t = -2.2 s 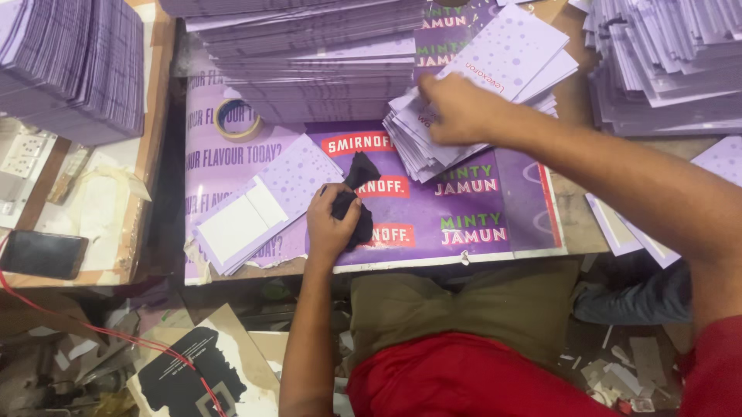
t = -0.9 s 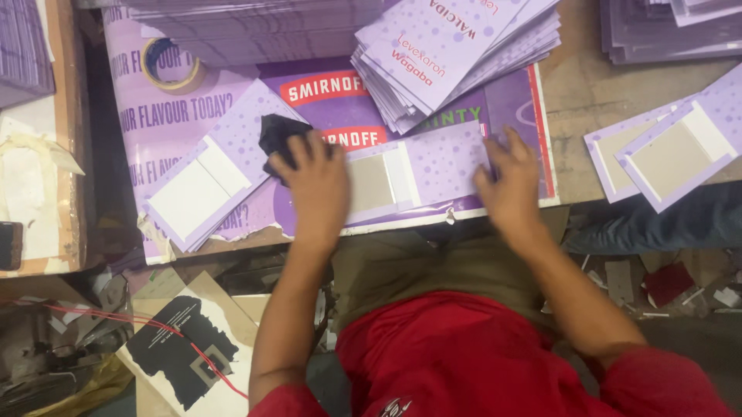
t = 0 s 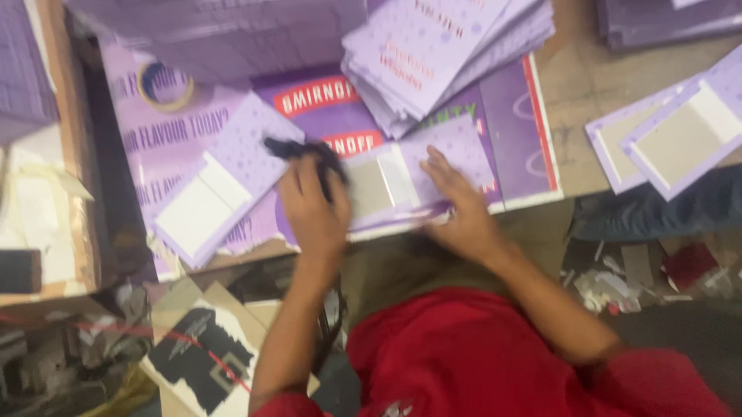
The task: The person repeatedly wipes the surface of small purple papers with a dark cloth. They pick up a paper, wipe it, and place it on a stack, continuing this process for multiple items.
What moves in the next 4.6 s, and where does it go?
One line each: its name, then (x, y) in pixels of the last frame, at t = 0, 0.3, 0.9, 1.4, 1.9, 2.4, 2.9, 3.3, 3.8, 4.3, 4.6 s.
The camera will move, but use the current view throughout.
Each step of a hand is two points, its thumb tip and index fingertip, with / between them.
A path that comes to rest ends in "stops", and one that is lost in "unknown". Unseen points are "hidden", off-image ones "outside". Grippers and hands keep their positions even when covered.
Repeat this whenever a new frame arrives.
dark cloth: (315, 164) (427, 166) (544, 158) (406, 176) (369, 184) (542, 98) (560, 118) stops
purple dotted paper card: (408, 176) (407, 165) (437, 180) (418, 177) (411, 164) (414, 173) (388, 192) (389, 179) (370, 183) (356, 193) (364, 181)
left hand: (338, 167)/(317, 147) (400, 187)/(369, 149) (395, 226)/(390, 219) (379, 249)/(354, 196) (358, 238)/(339, 162) (346, 237)/(354, 189) (309, 188)/(305, 176) (339, 200)/(333, 167) (306, 207)/(300, 178) (301, 219)/(291, 186) (353, 197)/(346, 166)
right hand: (413, 219)/(421, 159) (411, 195)/(406, 159) (521, 166)/(535, 140) (396, 199)/(392, 168) (362, 219)/(358, 184) (529, 116)/(552, 74) (437, 182)/(434, 169) (436, 169)/(431, 168) (435, 187)/(428, 168) (388, 195)/(364, 179) (382, 199)/(380, 193)

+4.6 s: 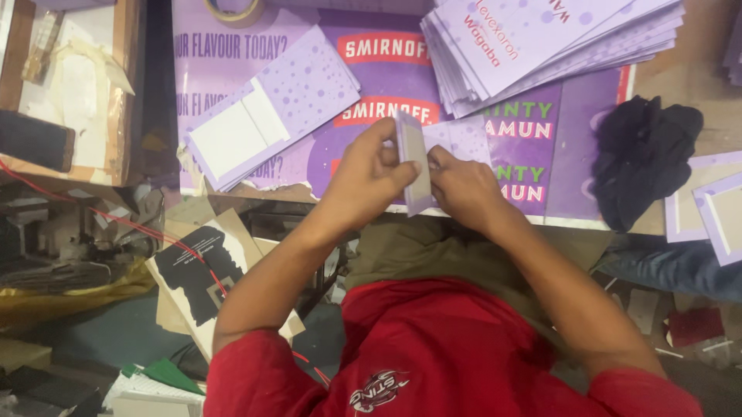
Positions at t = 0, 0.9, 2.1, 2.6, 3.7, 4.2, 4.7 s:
purple dotted paper card: (424, 160) (417, 155) (407, 161) (267, 106) (284, 116) stops
purple dotted paper card: (522, 25) (522, 25) (522, 25) (522, 25) outside outside outside
left hand: (409, 172)/(410, 138) (422, 184)/(416, 131) (412, 214)/(419, 128) (297, 154)/(261, 61) (568, 60)/outside (589, 47)/outside (592, 79)/outside
right hand: (431, 183)/(430, 176) (462, 166)/(521, 125) (459, 180)/(465, 163) (509, 184)/(527, 137) (527, 144)/(546, 121) (577, 83)/(561, 72) (628, 55)/(606, 37)

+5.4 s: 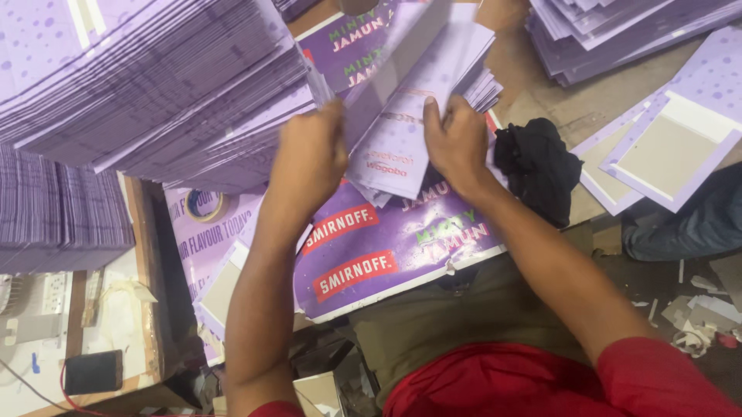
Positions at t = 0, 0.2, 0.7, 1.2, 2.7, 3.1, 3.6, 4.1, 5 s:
purple dotted paper card: (388, 75) (376, 96) (397, 294) (370, 259) (359, 280) (396, 245) (359, 281) (367, 277) (369, 275)
purple dotted paper card: (412, 122) (362, 173) stops
left hand: (345, 128)/(348, 111) (305, 165)/(306, 142) (391, 314)/(393, 305) (408, 289)/(368, 231) (317, 327)/(320, 323) (384, 281)/(392, 270) (317, 330)/(324, 319) (317, 318)/(320, 299) (311, 322)/(303, 315)
right hand: (433, 109)/(444, 125) (462, 92)/(465, 98) (448, 294)/(445, 276) (406, 218)/(411, 204) (408, 260)/(393, 243) (402, 251)/(393, 236) (407, 263)/(380, 246) (395, 291)/(373, 270) (400, 283)/(378, 257)

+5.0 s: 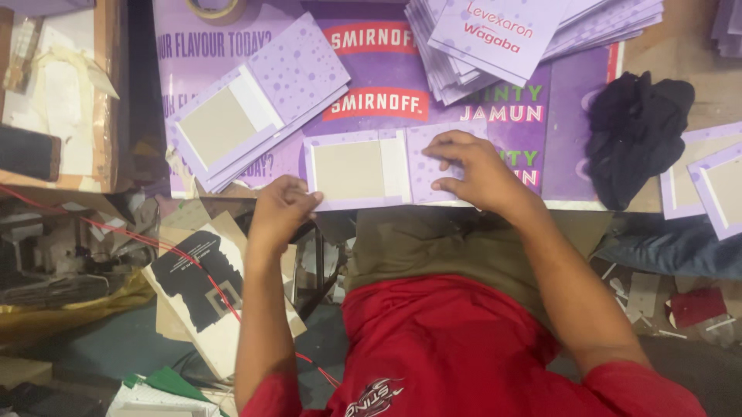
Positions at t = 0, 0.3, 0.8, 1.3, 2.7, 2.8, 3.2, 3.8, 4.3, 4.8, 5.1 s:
dark cloth: (636, 136) (636, 136) (645, 123) (638, 145) (638, 145) (638, 145) (638, 145) (638, 145) (631, 145) (439, 144) (552, 143)
purple dotted paper card: (397, 167) (396, 165) (400, 166) (399, 160) (404, 160) (404, 168) (416, 167) (412, 167) (417, 171) (427, 168) (433, 163)
left hand: (315, 193)/(306, 181) (430, 177)/(416, 130) (410, 161)/(411, 127) (407, 163)/(400, 126) (423, 173)/(399, 125) (424, 177)/(402, 131) (415, 163)/(412, 127) (427, 168)/(404, 111) (441, 200)/(450, 169) (413, 223)/(388, 132) (409, 216)/(383, 134)
right hand: (436, 189)/(425, 151) (433, 187)/(426, 150) (574, 154)/(602, 138) (580, 161)/(608, 140) (484, 163)/(497, 149) (485, 159)/(500, 141) (420, 188)/(434, 137) (435, 173)/(459, 129) (646, 146)/(683, 93) (412, 178)/(418, 148) (513, 151)/(539, 124)

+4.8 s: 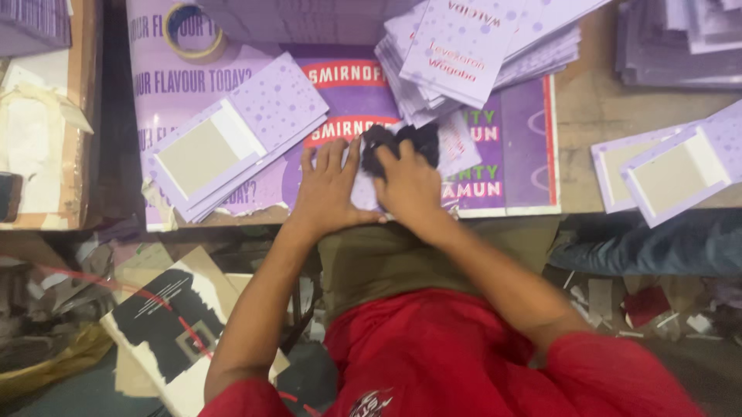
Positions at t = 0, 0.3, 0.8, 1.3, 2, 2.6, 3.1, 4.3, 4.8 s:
dark cloth: (400, 146) (497, 136) (498, 127) (502, 125) (520, 129) stops
purple dotted paper card: (392, 168) (397, 162) (409, 163) (193, 104) (227, 122) stops
purple dotted paper card: (466, 29) (466, 29) (466, 29) (466, 29) outside outside outside (367, 175) (377, 153)
left hand: (384, 222)/(352, 139) (380, 216)/(348, 141) (381, 186)/(347, 155) (175, 188)/(174, 186) (429, 95)/(415, 42) (446, 31)/(405, 35) (462, 55)/(432, 25) (378, 134)/(375, 115) (417, 183)/(392, 131)
right hand: (378, 181)/(381, 153) (465, 148)/(484, 123) (473, 133)/(498, 114) (486, 114)/(511, 102) (462, 72)/(463, 71) (466, 68)/(477, 49) (457, 76)/(469, 48) (457, 205)/(458, 180) (430, 154)/(447, 142)

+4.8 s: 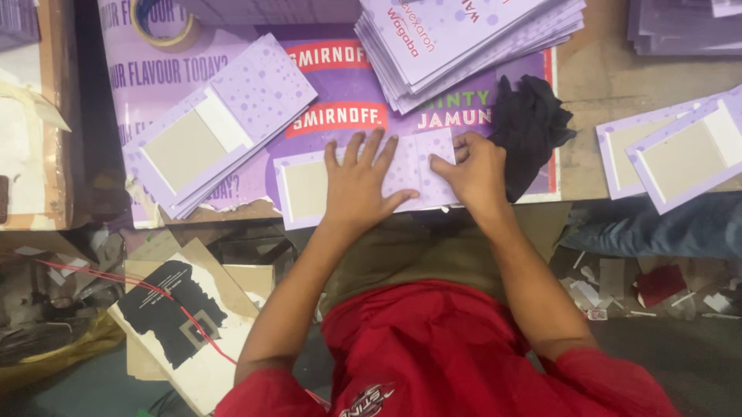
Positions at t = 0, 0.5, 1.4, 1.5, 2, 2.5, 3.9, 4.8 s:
dark cloth: (529, 130) (529, 130) (529, 130) (529, 130) (529, 130) (529, 130) (365, 185) (473, 222)
purple dotted paper card: (366, 178) (362, 180) (363, 191) (363, 184) (353, 185) (355, 179) (361, 179) (394, 197)
left hand: (417, 193)/(392, 138) (410, 184)/(391, 139) (382, 166)/(374, 141) (379, 168)/(372, 144) (370, 160)/(357, 130) (383, 196)/(372, 146) (314, 209)/(292, 200) (345, 250)/(357, 235)
right hand: (432, 161)/(450, 148) (420, 185)/(453, 142) (430, 190)/(446, 172) (433, 182)/(445, 165) (403, 210)/(415, 189) (401, 181)/(399, 173) (365, 208)/(373, 183) (435, 249)/(442, 209)

